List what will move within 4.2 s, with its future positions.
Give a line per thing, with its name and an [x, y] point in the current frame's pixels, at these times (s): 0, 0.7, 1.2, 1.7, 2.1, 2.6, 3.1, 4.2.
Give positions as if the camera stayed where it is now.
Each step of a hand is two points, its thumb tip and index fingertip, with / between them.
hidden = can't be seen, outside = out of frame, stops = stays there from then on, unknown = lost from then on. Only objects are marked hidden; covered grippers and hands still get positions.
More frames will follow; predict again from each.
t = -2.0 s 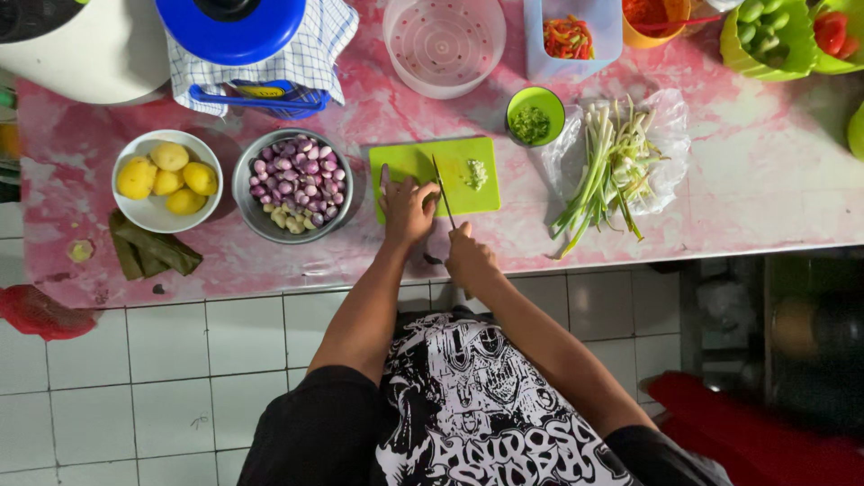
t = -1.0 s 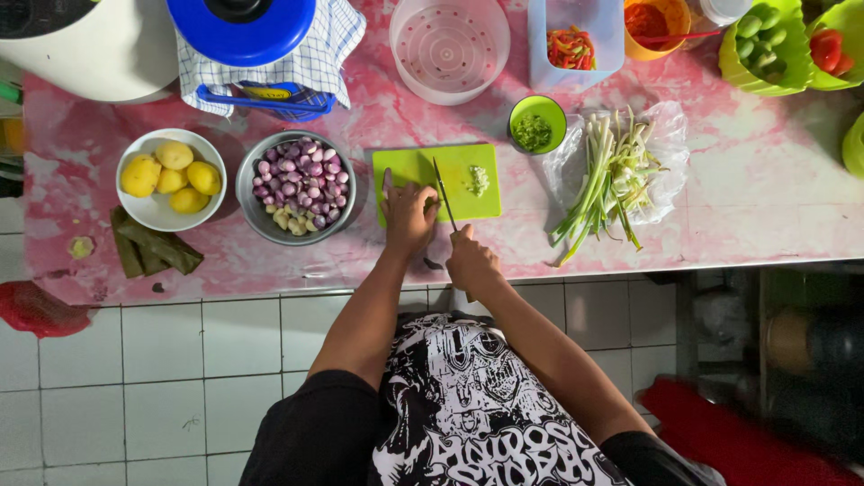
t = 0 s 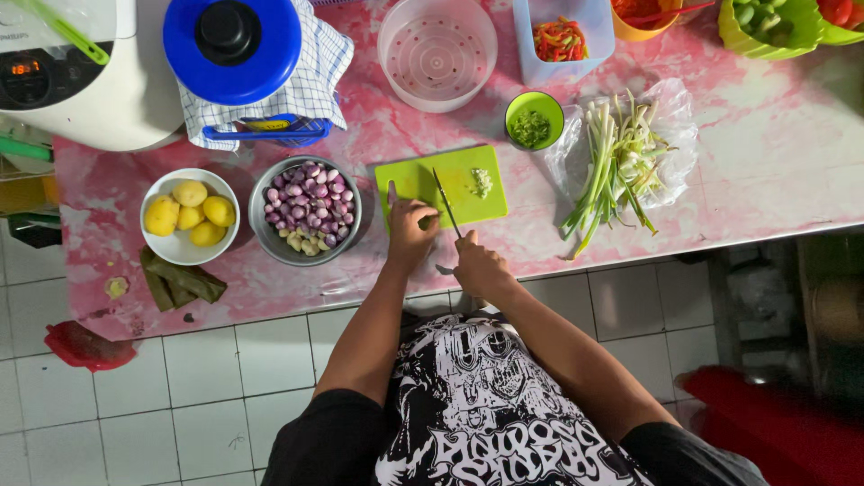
right hand: [457, 272]/[464, 250] [464, 264]/[471, 241] [469, 262]/[478, 241] [465, 269]/[473, 244] [468, 273]/[483, 234] [465, 264]/[482, 236] [467, 274]/[478, 246] [468, 269]/[476, 246]

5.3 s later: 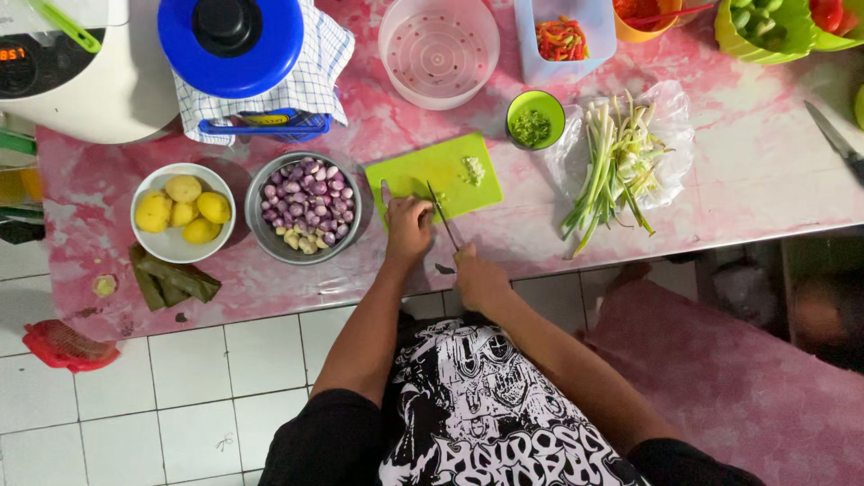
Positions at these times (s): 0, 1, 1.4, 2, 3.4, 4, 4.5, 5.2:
wooden-handled knife: [452, 243] [457, 238] [489, 235] [468, 240] [464, 229] [488, 234] [491, 238] [496, 230]
green cutting board: [433, 182] [433, 182] [433, 182] [433, 182] [433, 182] [433, 182] [433, 182] [451, 199]
pile of chopped spring onion: [473, 170] [473, 170] [484, 185] [480, 187] [480, 187] [484, 187] stops
left hand: [430, 215]/[432, 207] [432, 218]/[431, 214] [440, 219]/[437, 215] [442, 216]/[441, 212] [441, 219]/[440, 214] [441, 220]/[439, 219] [442, 224]/[440, 219] [407, 206]/[386, 191]
right hand: [465, 281]/[464, 258] [464, 269]/[474, 253] [486, 266]/[501, 248] [473, 271]/[482, 253] [467, 260]/[479, 238] [489, 261]/[501, 251] [495, 269]/[505, 252] [504, 270]/[516, 251]

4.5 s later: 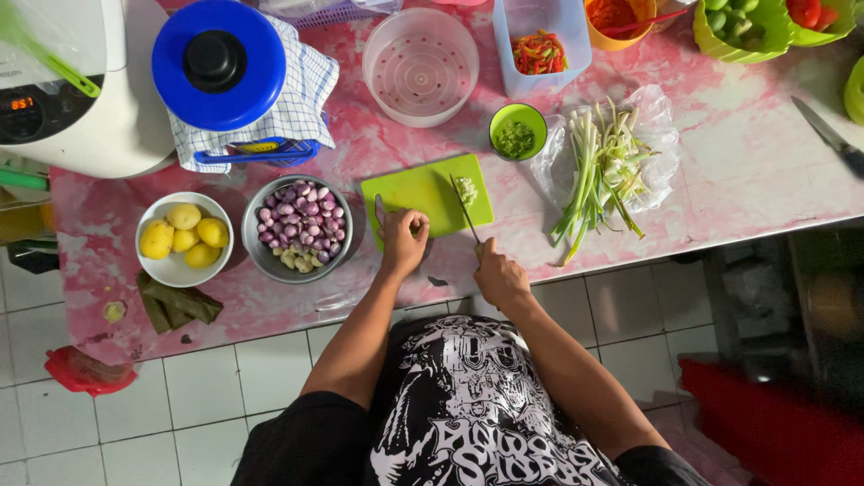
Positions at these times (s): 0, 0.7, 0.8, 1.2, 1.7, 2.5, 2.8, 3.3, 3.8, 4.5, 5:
wooden-handled knife: [477, 239] [479, 230] [485, 232] [492, 237] [499, 221] [544, 182] [546, 184] [558, 171] [548, 175] [528, 180] [539, 175]
green cutting board: [428, 201] [435, 204] [444, 210] [441, 223] [429, 206] [462, 181] [448, 173] [456, 176] [465, 176] stops
pile of chopped spring onion: [466, 190] [466, 190] [483, 201] [482, 205] [465, 170] [500, 138] [481, 126] [487, 131] [491, 130] [498, 131] [514, 135]
left hand: [427, 228]/[424, 223] [392, 213]/[371, 199] [401, 223]/[370, 194] [403, 242]/[406, 233] [385, 253]/[388, 232] [437, 226]/[429, 211] [431, 218]/[420, 204] [442, 220]/[432, 202] [449, 221]/[439, 200] stops
right hand: [482, 269]/[492, 252] [489, 269]/[500, 250] [491, 270]/[502, 250] [495, 274]/[509, 254] [511, 252]/[522, 231] [562, 208]/[565, 184] [564, 206]/[568, 184] [576, 196]/[580, 178] [567, 202]/[571, 184] [544, 208]/[548, 191] [554, 204]/[557, 187]

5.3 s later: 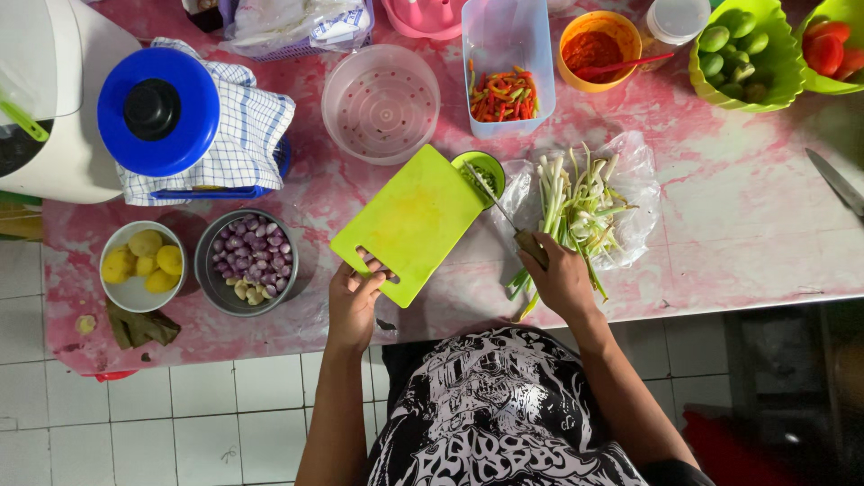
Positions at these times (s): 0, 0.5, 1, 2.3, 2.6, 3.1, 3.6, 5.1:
wooden-handled knife: [510, 221] [510, 218] [510, 221] [526, 247] [521, 241] [519, 234] [468, 273] [483, 242]
green cutting board: [409, 225] [434, 258] [447, 266] [427, 253] [428, 259] [413, 260] [382, 285] [380, 263]
left hand: [382, 276]/[374, 251] [383, 287]/[387, 265] [399, 290]/[407, 272] [387, 275]/[391, 265] [393, 277]/[392, 252] [373, 273]/[378, 246] [349, 291]/[359, 272] [449, 243]/[475, 208]
right hand: [521, 254]/[530, 235] [517, 249]/[528, 229] [526, 230]/[509, 239] [539, 280]/[551, 257] [538, 271]/[543, 247] [536, 269]/[548, 247] [488, 309]/[505, 286] [486, 283]/[510, 265]

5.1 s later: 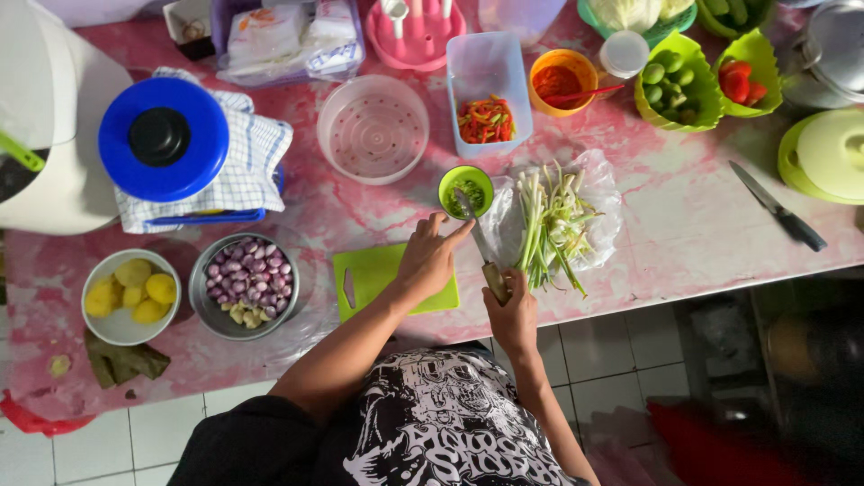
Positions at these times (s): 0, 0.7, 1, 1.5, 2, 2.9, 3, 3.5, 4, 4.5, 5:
wooden-handled knife: [483, 250] [497, 248] [488, 246] [462, 261] [437, 246] [448, 243] [448, 243] [448, 243] [448, 243] [448, 243] [432, 249]
green cutting board: [396, 281] [396, 281] [396, 281] [396, 281] [390, 265] [394, 258] stops
short spring onion stalk: hidden hidden hidden hidden hidden hidden hidden hidden [516, 232] [436, 249] [380, 269]
left hand: [448, 255]/[473, 220] [444, 221]/[459, 186] [449, 215]/[456, 193] [394, 260]/[395, 238] [374, 307]/[355, 259] [415, 277]/[413, 258] [445, 266]/[446, 250] [517, 238]/[517, 228] [514, 238]/[508, 235] [433, 263]/[428, 257] [372, 280]/[371, 266]
right hand: [484, 289]/[504, 272] [497, 288]/[515, 274] [492, 287]/[511, 272] [472, 296]/[482, 279] [442, 282]/[456, 265] [481, 277]/[497, 264] [503, 268]/[513, 256] [529, 244]/[531, 225] [530, 249]/[530, 227] [486, 248]/[487, 242] [430, 268]/[445, 261]

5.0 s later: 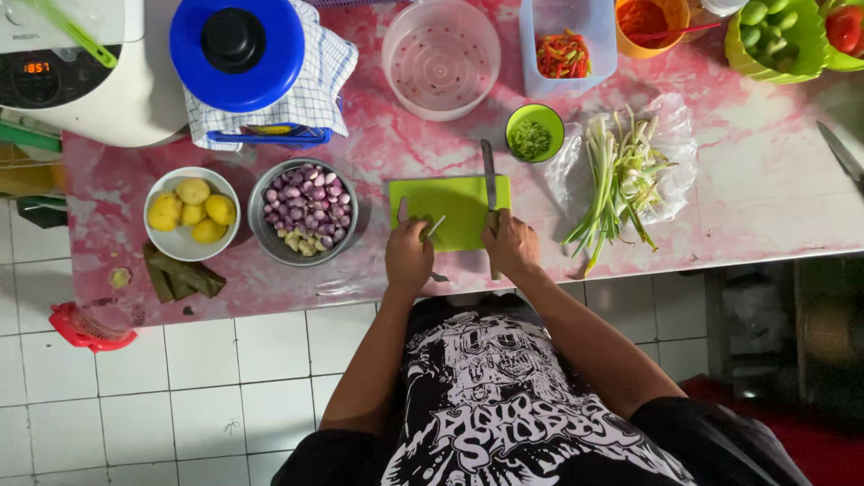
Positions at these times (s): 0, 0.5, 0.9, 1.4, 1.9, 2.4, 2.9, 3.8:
wooden-handled knife: [491, 208] [464, 240] [453, 243] [452, 245] [456, 258] [456, 250] [451, 252] [450, 256]
left hand: [426, 238]/[425, 223] [441, 230]/[440, 222] stops
right hand: [484, 228]/[499, 221] [464, 263]/[476, 267] [454, 262]/[468, 258] [446, 262]/[463, 262] [446, 277]/[457, 277] [452, 274]/[460, 268] [452, 280]/[461, 272] [448, 296]/[455, 276]

